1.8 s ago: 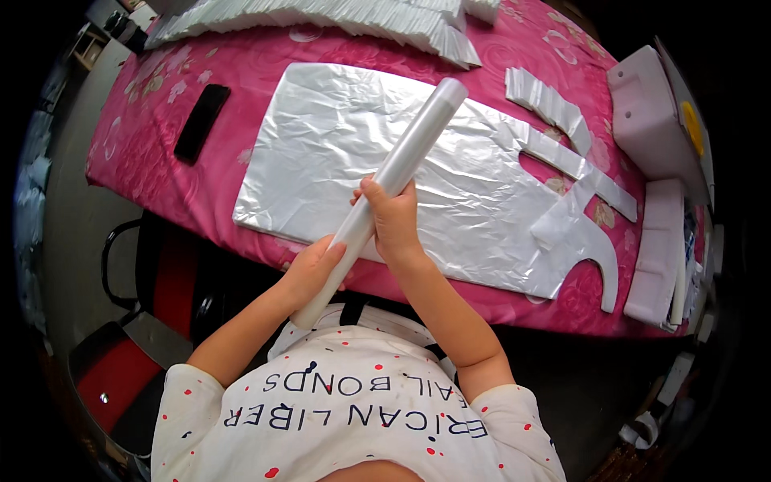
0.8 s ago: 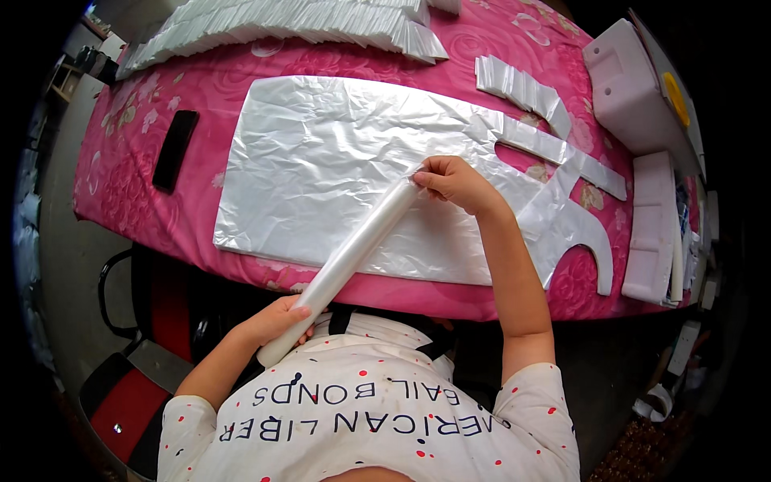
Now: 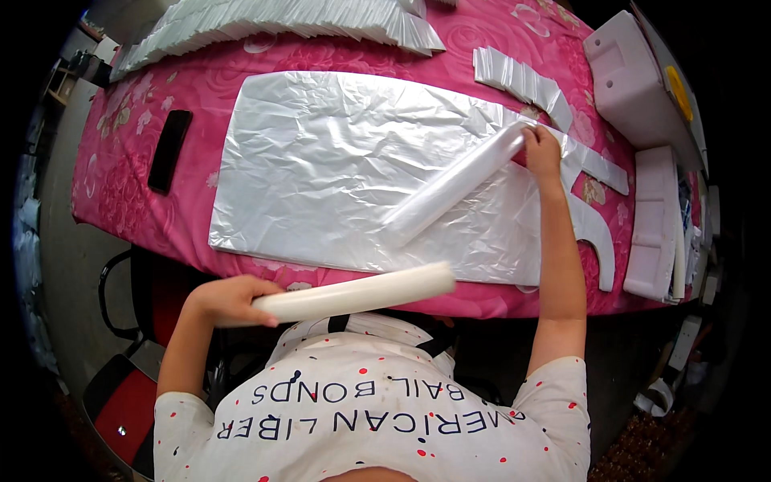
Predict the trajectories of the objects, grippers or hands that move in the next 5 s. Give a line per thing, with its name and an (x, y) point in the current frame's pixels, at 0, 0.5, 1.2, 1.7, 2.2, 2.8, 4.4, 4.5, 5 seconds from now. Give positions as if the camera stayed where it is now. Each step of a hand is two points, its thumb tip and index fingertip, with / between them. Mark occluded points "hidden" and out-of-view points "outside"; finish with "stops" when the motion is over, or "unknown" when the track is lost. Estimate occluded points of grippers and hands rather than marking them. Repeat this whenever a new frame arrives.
cream plastic tube: (349, 296) (390, 209) (391, 213) (507, 182) (406, 200) (415, 128) stops
thin white plastic apron: (455, 183) (412, 181) (405, 185) (400, 189) (407, 211) (400, 215) (411, 184) (409, 179) (411, 188)
left hand: (279, 327)/(290, 307) (369, 270)/(384, 247) unknown
right hand: (524, 128)/(524, 130) (457, 120)/(458, 124) (412, 228)/(412, 192) (517, 220)/(522, 187) (440, 210)/(420, 187) (432, 209)/(409, 181) (421, 218)/(427, 187) (420, 218)/(415, 187) (429, 212)/(414, 202)

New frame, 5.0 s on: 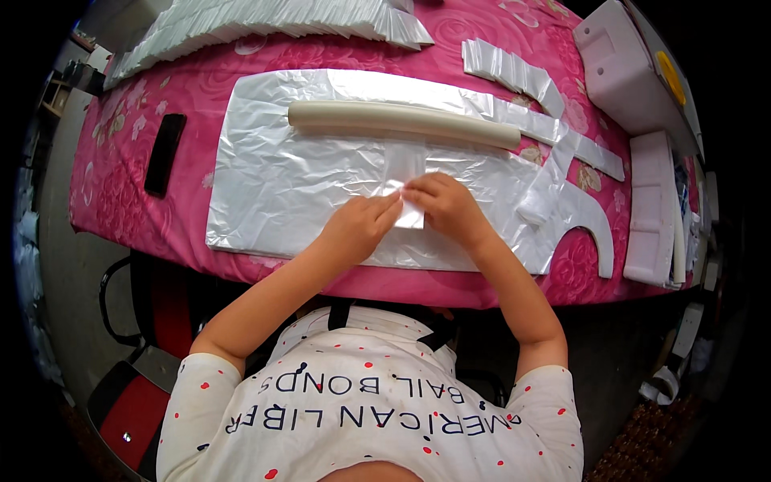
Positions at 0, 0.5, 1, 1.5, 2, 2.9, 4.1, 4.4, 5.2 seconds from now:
cream plastic tube: (406, 119) (406, 119) (406, 119) (406, 119) (406, 119) (406, 119) (406, 119) (404, 125) (386, 193)
thin white plastic apron: (405, 181) (396, 214) (397, 194) (400, 192) (403, 194) (356, 218) (559, 103) stops
left hand: (381, 225)/(397, 206) (367, 245)/(386, 226) (380, 206)/(360, 165) (396, 219)/(400, 175) (422, 232)/(404, 165) (316, 304)/(324, 301) (322, 290)/(320, 262) (330, 285)/(333, 256) (403, 243)/(393, 173)
right hand: (423, 204)/(408, 195) (416, 237)/(408, 227) (416, 197)/(419, 212) (417, 192)/(421, 211) (413, 199)/(422, 211) (315, 249)/(333, 195) (553, 103)/(566, 100) (469, 138)/(475, 115) (544, 210)/(549, 196)

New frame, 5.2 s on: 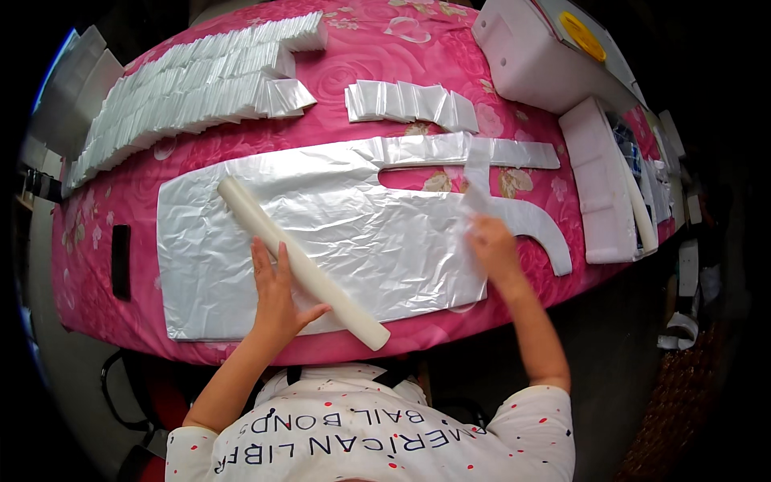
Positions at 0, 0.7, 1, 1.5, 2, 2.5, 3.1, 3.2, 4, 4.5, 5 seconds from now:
cream plastic tube: (301, 265) (356, 257) (363, 257) (373, 267) stops
thin white plastic apron: (331, 239) (331, 239) (331, 239) (328, 244) (326, 244) (311, 242) (318, 242) (319, 240) (321, 232) stops
left hand: (328, 306)/(298, 247) (385, 295)/(372, 223) (386, 296)/(385, 228) (400, 304)/(398, 242) (295, 268)/(302, 275) (326, 313)/(338, 317) (268, 281)/(279, 286) (262, 283)/(272, 288) (314, 269)/(318, 236) (356, 273)/(351, 232) (356, 275)/(351, 234)
right hand: (473, 231)/(477, 215) (449, 250)/(454, 219) (549, 245)/(555, 230) (523, 244)/(527, 243) (365, 352)/(363, 332) (339, 324)/(342, 311) (595, 247)/(602, 243) (558, 262)/(564, 256) (378, 360)/(395, 356) (371, 305)/(397, 314) (415, 135)/(404, 136)

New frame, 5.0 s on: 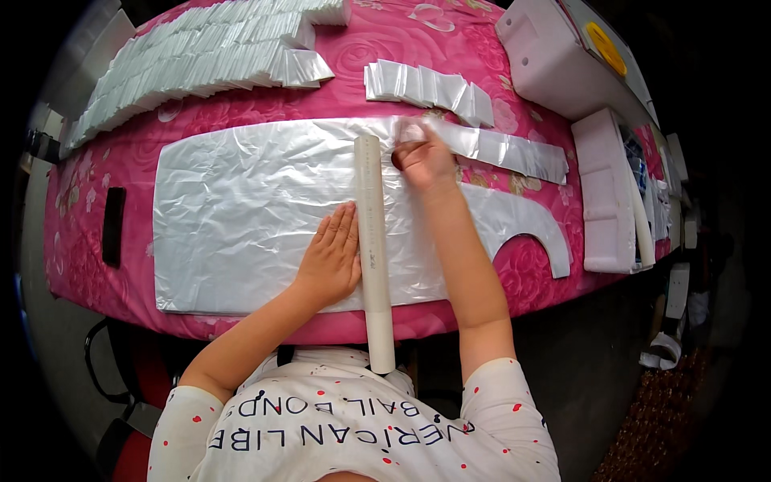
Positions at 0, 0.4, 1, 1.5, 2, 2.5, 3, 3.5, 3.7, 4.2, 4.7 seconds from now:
cream plastic tube: (373, 253) (373, 253) (373, 253) (373, 253) (378, 251) (264, 258) (187, 269) (162, 276) (160, 270) (201, 254) (253, 292)
thin white plastic apron: (320, 211) (315, 210) (314, 211) (295, 207) (301, 214) (272, 219) (221, 202) (201, 205) (210, 190) (251, 185) (284, 253)
left hand: (356, 257)/(356, 214) (359, 257)/(358, 213) (364, 256)/(363, 212) (331, 208)/(331, 175) (332, 139)/(354, 148) (172, 231)/(181, 215) (192, 330)/(176, 311) (175, 361)/(205, 323) (182, 360)/(220, 325) (217, 348)/(242, 323) (236, 332)/(260, 339)
right hand: (429, 121)/(418, 121) (567, 132)/(562, 121) (184, 216)/(187, 191) (269, 291)/(252, 246) (397, 286)/(389, 247) (225, 347)/(204, 311) (178, 270)/(164, 244) (149, 231)/(161, 210) (149, 220)/(158, 210) (186, 235)/(203, 210) (290, 175)/(302, 168)

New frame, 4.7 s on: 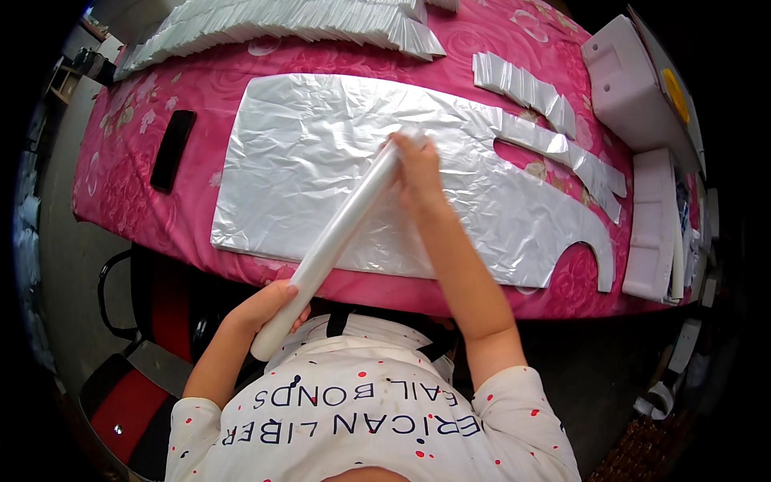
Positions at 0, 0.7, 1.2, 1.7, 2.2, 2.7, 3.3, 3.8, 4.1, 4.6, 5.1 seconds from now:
cream plastic tube: (333, 243) (321, 262) (335, 261) (345, 310) (392, 224) (392, 224) (520, 181) (419, 195) (418, 122) stops
thin white plastic apron: (352, 214) (341, 228) (362, 227) (460, 185) (409, 181) (404, 184) (397, 186) (396, 211) (393, 208) (394, 215) (394, 220)
left hand: (299, 283)/(318, 295) (295, 310)/(316, 307) (305, 313)/(316, 303) (282, 341)/(289, 312) (373, 268)/(394, 237) unknown
right hand: (393, 135)/(400, 132) (394, 158)/(396, 162) (428, 157)/(429, 163) (523, 134)/(524, 136) (444, 118)/(446, 118) (430, 157)/(441, 131) (517, 207)/(528, 183) (440, 209)/(433, 182) (436, 133)/(430, 108) (418, 246)/(394, 225) (414, 252)/(398, 236)

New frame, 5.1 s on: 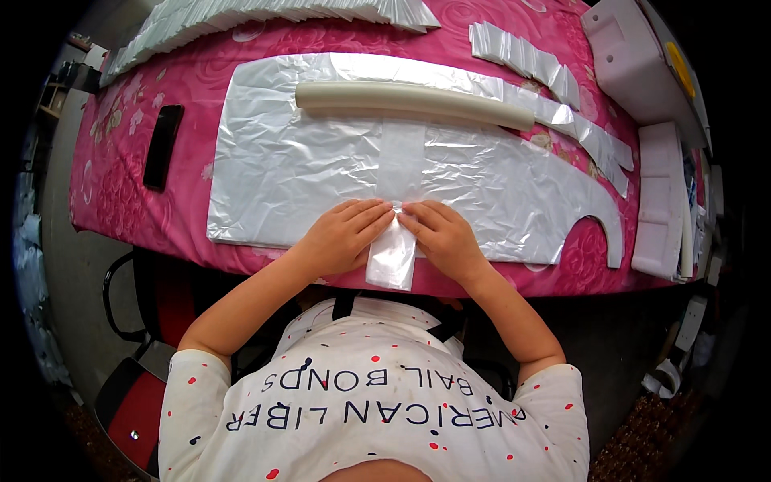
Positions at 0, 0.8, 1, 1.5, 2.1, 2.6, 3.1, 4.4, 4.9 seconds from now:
thin white plastic apron: (398, 199) (404, 160) (403, 159) (406, 155) (405, 171) (399, 168) (406, 201) (413, 179) (413, 152)
left hand: (369, 240)/(394, 213) (415, 233)/(399, 174) (399, 218)/(396, 171) (385, 191)/(398, 171) (383, 208)/(382, 175) (385, 194)/(374, 145) (378, 225)/(397, 215) (435, 221)/(416, 150) (357, 244)/(354, 219)
right hand: (420, 232)/(402, 216) (415, 175)/(420, 187) (418, 194)/(428, 167) (430, 182)/(409, 162) (422, 194)/(420, 193) (419, 187)/(421, 186) (426, 223)/(422, 215) (425, 194)/(429, 204) (380, 174)/(392, 135)

